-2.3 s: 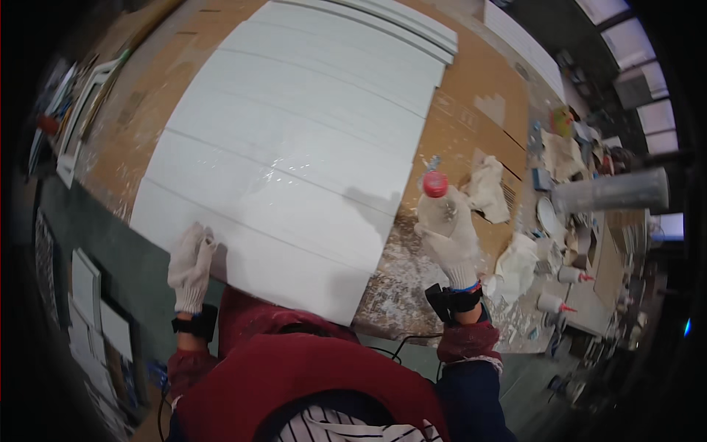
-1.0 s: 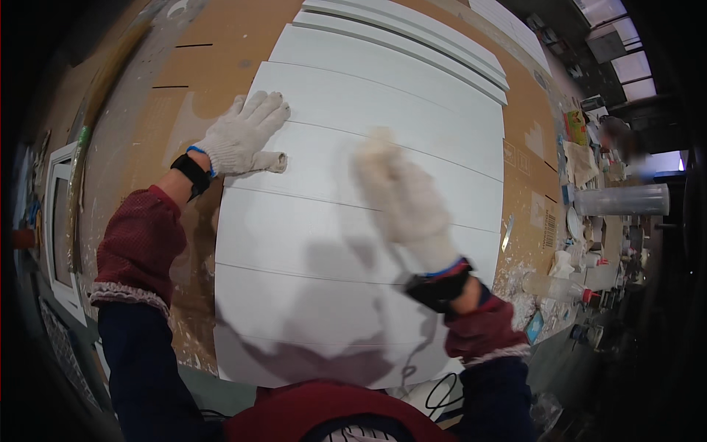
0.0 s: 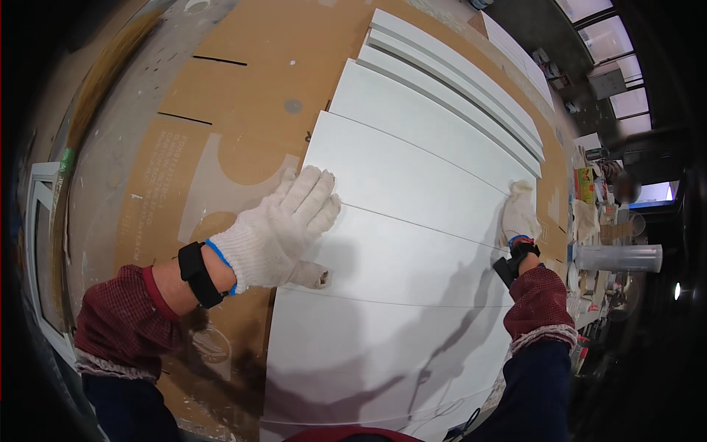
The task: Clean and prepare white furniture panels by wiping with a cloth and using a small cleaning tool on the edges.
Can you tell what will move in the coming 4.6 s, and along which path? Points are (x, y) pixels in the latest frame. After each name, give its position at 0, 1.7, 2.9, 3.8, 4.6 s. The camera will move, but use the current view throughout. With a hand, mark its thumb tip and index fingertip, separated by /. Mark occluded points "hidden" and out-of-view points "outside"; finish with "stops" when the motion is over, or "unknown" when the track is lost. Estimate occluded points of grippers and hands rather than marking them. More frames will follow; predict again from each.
cream wiping cloth: (519, 201) (519, 264) (316, 223) (303, 214) (508, 293)
left hand: (316, 277)/(325, 203) (279, 331)/(271, 270) (306, 421)/(287, 381) (338, 345)/(359, 308) (326, 364)/(345, 301)
right hand: (495, 181)/(496, 170) (485, 251)/(483, 240) (318, 249)/(316, 243) (324, 249)/(314, 243) (483, 282)/(480, 271)

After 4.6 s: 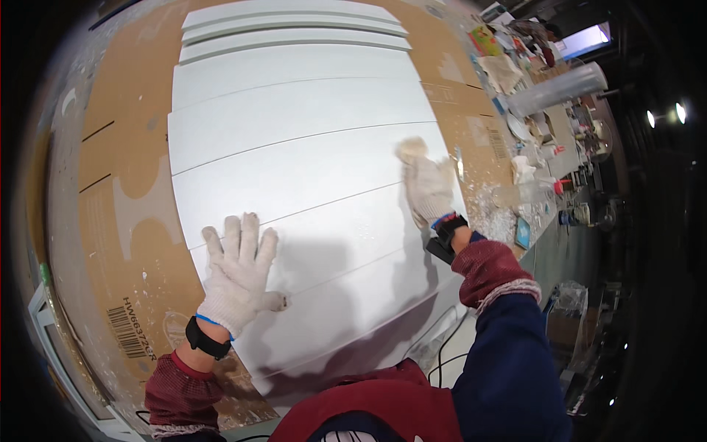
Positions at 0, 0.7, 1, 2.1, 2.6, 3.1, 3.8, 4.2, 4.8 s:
cream wiping cloth: (422, 158) (465, 205) (401, 298) (267, 410) (248, 386) (290, 334) (287, 344) (299, 366) (485, 264)
long white furniture panel: (365, 351) (365, 351) (365, 351) (365, 351) (365, 351) (369, 336) (367, 342) (376, 350) (378, 321)
left hand: (281, 301)/(263, 235) (283, 363)/(250, 331) (283, 369)/(239, 342) (220, 422)/(192, 409) (282, 419)/(273, 410) (290, 403)/(287, 401) (286, 402)/(287, 404) (264, 393)/(258, 386) (274, 363)/(245, 352)
right hand: (398, 162)/(390, 154) (444, 210)/(436, 206) (390, 316)/(384, 308) (286, 407)/(282, 405) (267, 376)/(257, 376) (324, 327)/(314, 333) (292, 352)/(295, 347) (297, 373)/(298, 369) (473, 274)/(476, 269)

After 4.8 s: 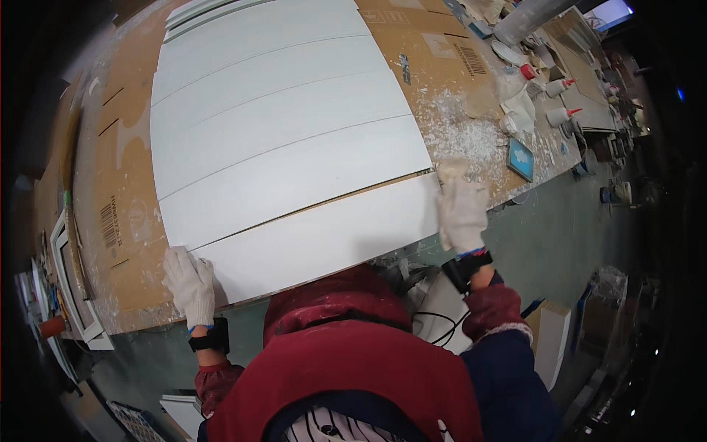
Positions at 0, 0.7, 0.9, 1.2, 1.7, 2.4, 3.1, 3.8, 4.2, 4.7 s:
cream wiping cloth: (455, 179) (405, 156) (406, 154) (399, 151) (447, 148) (430, 95) (446, 70) stops
small metal blade: (404, 69) (404, 69) (404, 69) (404, 69) (404, 69) (404, 69) (404, 69) (402, 52) (330, 179) (391, 168)
long white furniture panel: (320, 238) (330, 236) (329, 236) (322, 236) (320, 238) (337, 229) (327, 224) (332, 215) stops
left hand: (208, 263)/(184, 244) (280, 241)/(243, 212) (279, 242)/(242, 214) (285, 238)/(246, 212) (288, 239)/(246, 215) (350, 254)/(317, 201) (341, 233)/(311, 187) (314, 129)/(288, 88) (308, 138)/(289, 85) (355, 194)/(343, 135)
right hand: (442, 193)/(445, 186) (402, 170)/(401, 161) (398, 169)/(396, 166) (390, 180)/(392, 175) (445, 161)/(450, 152) (423, 112)/(424, 104) (397, 73)/(410, 73) (405, 64)/(413, 72) (348, 190)/(354, 190) (418, 176)/(424, 178)

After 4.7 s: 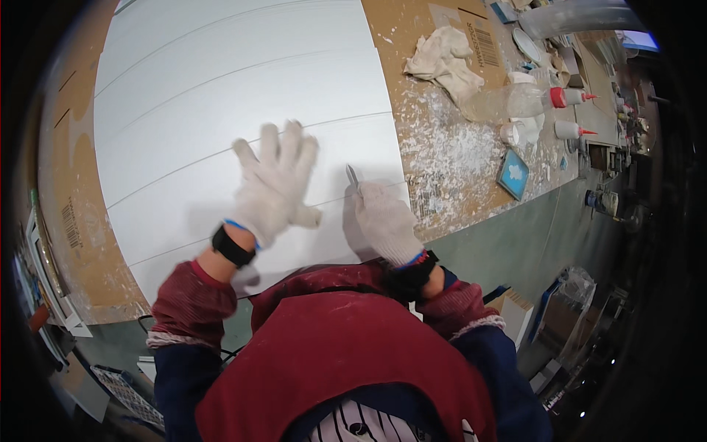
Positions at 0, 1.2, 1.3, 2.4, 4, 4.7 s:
small metal blade: (352, 177) (396, 191) (395, 193) (400, 187) (431, 172) hidden
left hand: (307, 205)/(297, 134) (344, 236)/(356, 177) (352, 238)/(366, 181) (360, 238)/(370, 181) (360, 239)/(370, 183) (267, 204)/(234, 137)
right hand: (385, 185)/(393, 185) (396, 200)/(400, 190) (391, 206)/(394, 195) (399, 196)/(404, 183) (424, 178)/(428, 174) (384, 79)/(386, 79)

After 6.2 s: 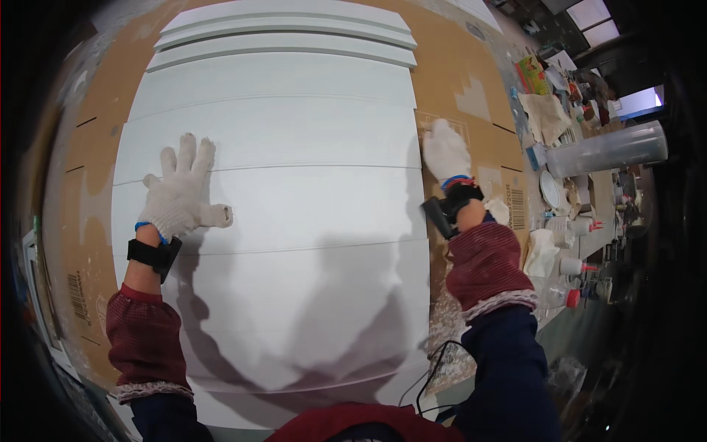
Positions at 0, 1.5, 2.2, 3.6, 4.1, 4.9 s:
left hand: (216, 220)/(200, 144) (206, 294)/(192, 227) (178, 399)/(165, 371) (191, 409)/(196, 405) (211, 432)/(215, 428) (156, 397)/(165, 388)
right hand: (425, 131)/(429, 139) (247, 74)/(258, 68) (211, 138)/(223, 135) (176, 376)/(175, 370) (194, 402)/(189, 395) (225, 394)/(219, 385)

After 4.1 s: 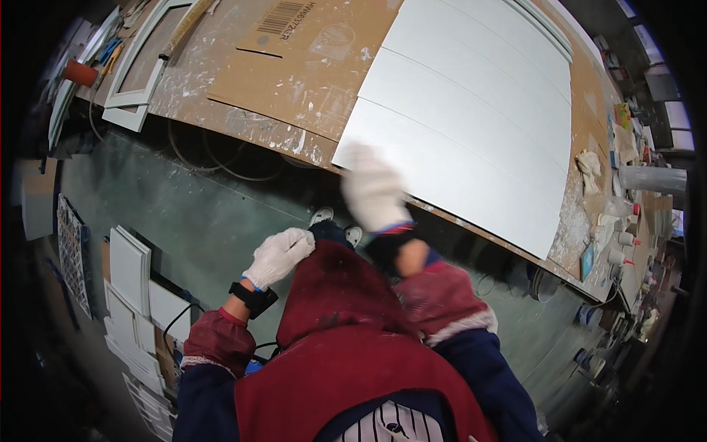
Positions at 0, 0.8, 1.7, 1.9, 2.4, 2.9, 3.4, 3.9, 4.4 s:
left hand: (310, 243)/(309, 245) (306, 141)/(314, 146) (301, 148)/(299, 159) (300, 151)/(296, 154) (252, 167)/(251, 170) (435, 150)/(435, 124) (511, 207)/(522, 169) (514, 207)/(521, 167) (568, 193)/(583, 179)
right hand: (357, 168)/(355, 159) (412, 167)/(415, 154) (566, 247)/(576, 242) (550, 248)/(561, 236) (548, 254)/(552, 242) (564, 235)/(565, 227) (583, 245)/(585, 241) (584, 247)/(585, 243) (601, 202)/(614, 206)

